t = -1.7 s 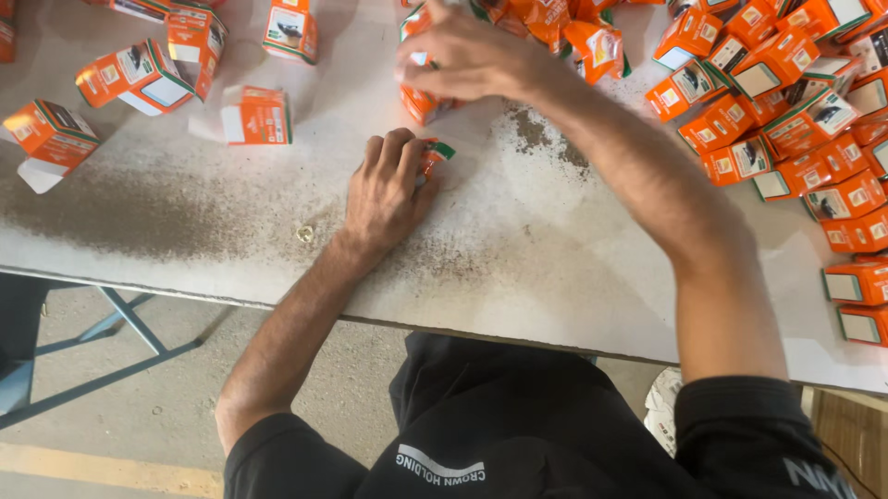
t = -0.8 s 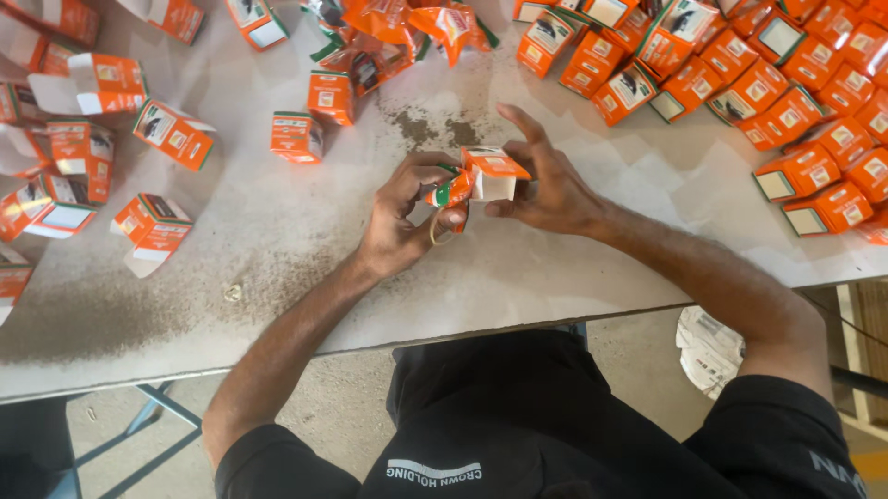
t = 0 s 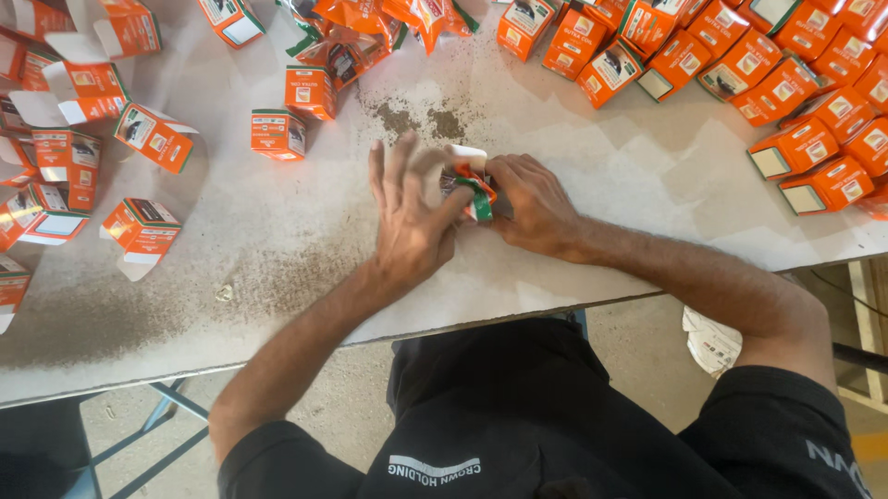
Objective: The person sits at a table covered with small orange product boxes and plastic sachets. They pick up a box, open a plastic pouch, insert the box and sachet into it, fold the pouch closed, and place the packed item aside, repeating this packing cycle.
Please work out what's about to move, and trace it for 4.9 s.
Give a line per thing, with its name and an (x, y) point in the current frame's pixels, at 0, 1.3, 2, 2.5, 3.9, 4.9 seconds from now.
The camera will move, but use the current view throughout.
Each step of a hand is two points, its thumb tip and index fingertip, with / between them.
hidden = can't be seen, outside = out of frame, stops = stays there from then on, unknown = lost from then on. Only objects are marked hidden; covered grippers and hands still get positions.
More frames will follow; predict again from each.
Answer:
orange product box: (468, 173) (454, 185) (458, 184) (457, 180) (539, 100) (537, 100)
orange product box: (309, 90) (309, 90) (309, 90) (309, 90) (309, 90) (475, 177)
orange product box: (154, 137) (154, 137) (154, 137) (154, 137) (160, 129) (180, 81)
orange and green plastic sachet: (354, 58) (354, 58) (354, 58) (354, 58) (354, 58) (434, 193)
left hand: (451, 209)/(459, 191) (448, 174)/(456, 169) (447, 204)/(451, 193) (456, 169)/(456, 161) (165, 148)/(155, 123) (431, 212)/(426, 194)
right hand: (473, 218)/(475, 171) (467, 219)/(464, 186) (467, 214)/(465, 179) (469, 215)/(464, 182) (501, 143)/(511, 77) (475, 211)/(482, 162)

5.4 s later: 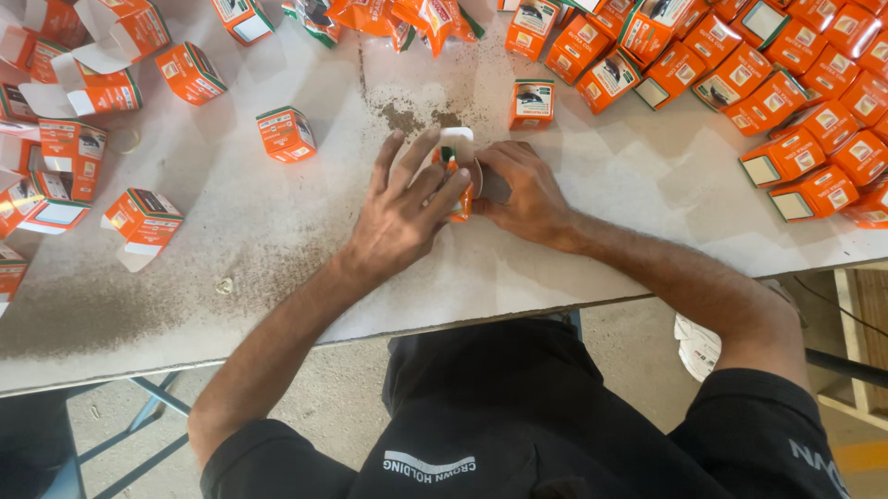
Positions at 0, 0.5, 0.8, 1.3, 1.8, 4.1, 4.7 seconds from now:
orange product box: (461, 173) (454, 171) (460, 173) (460, 173) (466, 182) (537, 56) (537, 56)
left hand: (448, 215)/(464, 181) (469, 174)/(468, 158) (459, 175)/(459, 164) (448, 167)/(441, 151) (453, 182)/(465, 155) unknown
right hand: (471, 206)/(473, 160) (463, 214)/(470, 161) (461, 212)/(470, 160) (468, 211)/(469, 165) (473, 208)/(476, 177) (471, 156)/(458, 112) (472, 164)/(472, 122)

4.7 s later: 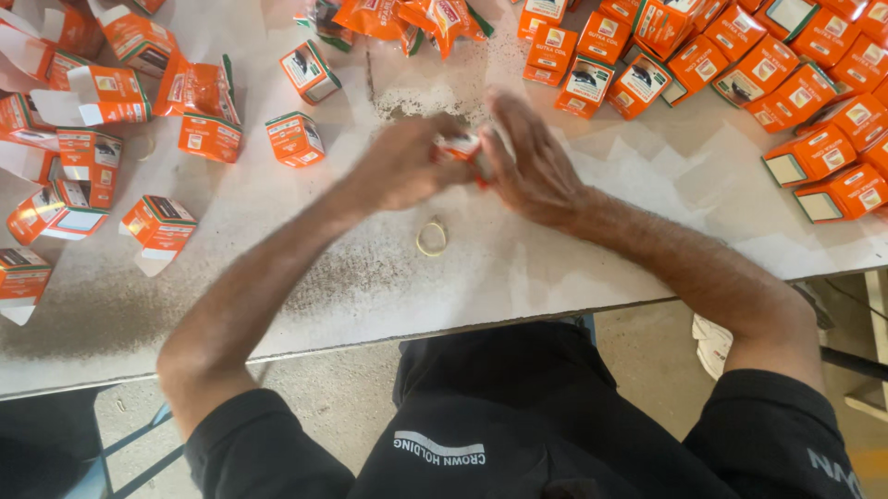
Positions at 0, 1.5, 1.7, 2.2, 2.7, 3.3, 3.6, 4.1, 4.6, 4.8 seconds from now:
orange product box: (462, 152) (484, 136) (484, 139) (487, 152) (482, 145) (482, 151) (489, 155) (498, 154) (483, 147) (455, 145)
orange product box: (296, 140) (296, 140) (296, 140) (296, 140) (296, 140) (296, 140) (296, 140) (296, 140) (296, 140) (314, 140)
orange and green plastic sachet: (447, 19) (485, 147) (487, 149) (492, 161) (480, 145) (482, 153) hidden hidden hidden hidden
left hand: (449, 145)/(440, 120) (493, 165)/(490, 149) (486, 154)/(493, 134) (476, 149)/(478, 126) (471, 142)/(464, 129) (463, 144)/(477, 138) (470, 146)/(485, 128) (492, 177)/(490, 158) (362, 152)/(306, 110) (340, 150)/(267, 84)
right hand: (483, 166)/(482, 124) (491, 188)/(495, 142) (486, 188)/(490, 136) (485, 190)/(496, 136) (491, 188)/(490, 138) (487, 183)/(493, 155) (489, 183)/(504, 156) (495, 178)/(518, 139) (466, 182)/(468, 118) (434, 180)/(423, 116)

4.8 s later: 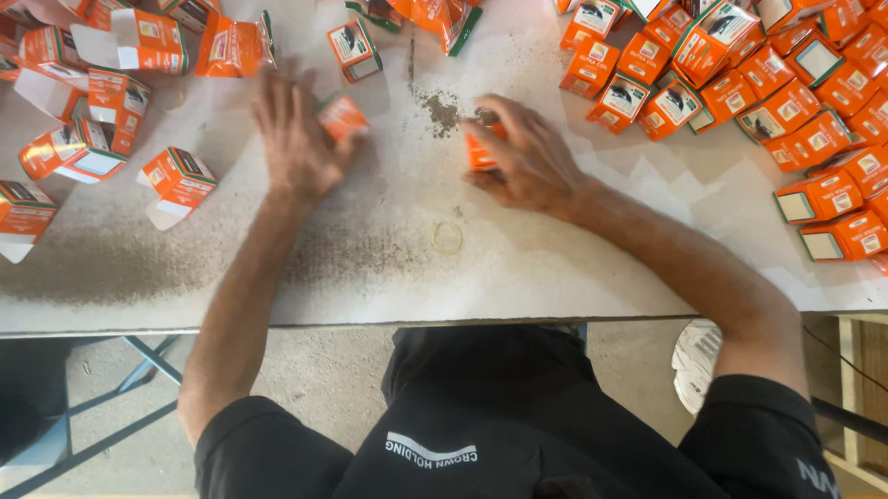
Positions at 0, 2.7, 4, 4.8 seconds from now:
orange and green plastic sachet: hidden (444, 16) (463, 70) (513, 180)
left hand: (365, 135)/(305, 59) (254, 51)/(215, 19) (439, 95)/(460, 41) (505, 197)/(513, 159)
right hand: (458, 175)/(457, 111) (580, 126)/(584, 91) (521, 191)/(529, 137) (516, 194)/(523, 149)

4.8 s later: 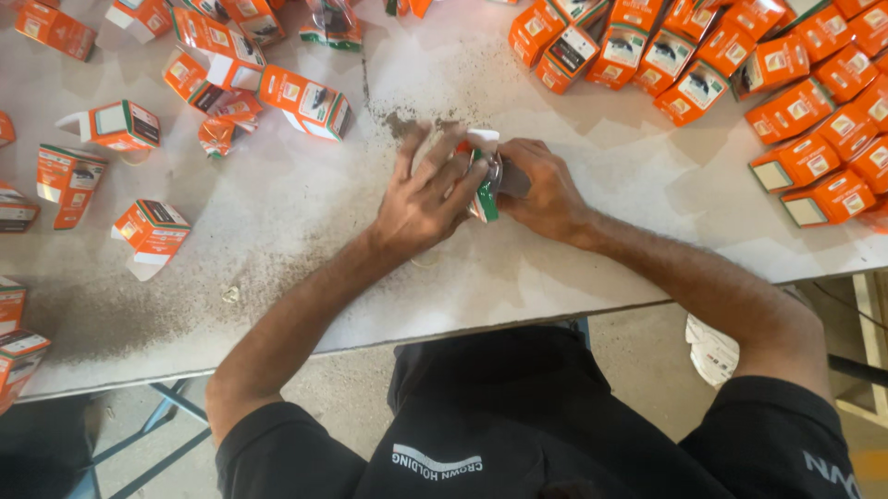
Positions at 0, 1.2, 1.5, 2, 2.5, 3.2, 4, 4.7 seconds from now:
orange product box: (483, 164) (471, 172) (478, 176) (479, 176) (538, 90) stops
orange product box: (304, 101) (304, 101) (304, 101) (304, 101) (181, 222) (442, 188) (458, 175) (454, 170)
orange and green plastic sachet: (226, 122) (226, 122) (226, 122) (226, 122) (226, 122) (245, 115) (460, 181) (454, 173)
left hand: (480, 203)/(481, 165) (471, 160)/(478, 157) (472, 200)/(480, 169) (472, 211)/(464, 197) (236, 221)/(186, 189) (256, 146)/(245, 113) (463, 209)/(459, 178) (447, 159)/(435, 156)
right hand: (493, 197)/(492, 152) (483, 196)/(481, 163) (489, 198)/(501, 161) (484, 201)/(488, 154) (471, 191)/(472, 139) (459, 214)/(450, 163) (466, 215)/(462, 166) (463, 204)/(480, 145)

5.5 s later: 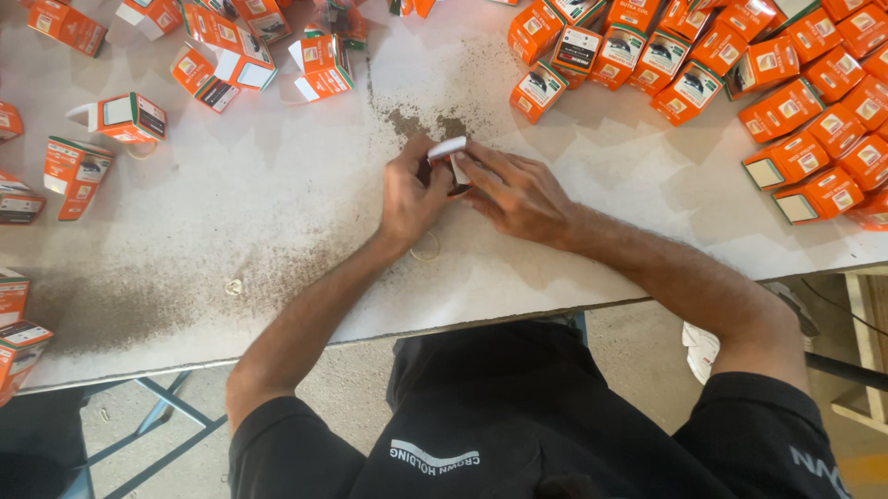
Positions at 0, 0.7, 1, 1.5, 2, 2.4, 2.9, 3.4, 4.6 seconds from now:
orange product box: (451, 169) (463, 173) (463, 167) (549, 77) stops
orange product box: (323, 65) (323, 65) (323, 65) (418, 101) (479, 142) (475, 151) (477, 160) (474, 150) (461, 155)
orange and green plastic sachet: hidden hidden hidden hidden hidden (361, 92) (454, 182) (476, 157) (457, 155)
left hand: (444, 163)/(444, 154) (463, 199)/(453, 183) (445, 193)/(443, 160) (410, 131)/(403, 87) unknown
right hand: (471, 199)/(462, 158) (464, 199)/(472, 139) (460, 189)/(462, 123) (478, 155)/(497, 81) (477, 170)/(483, 117) (475, 179)/(477, 124) (468, 192)/(473, 142) (469, 189)/(475, 143) (475, 185)/(468, 144)

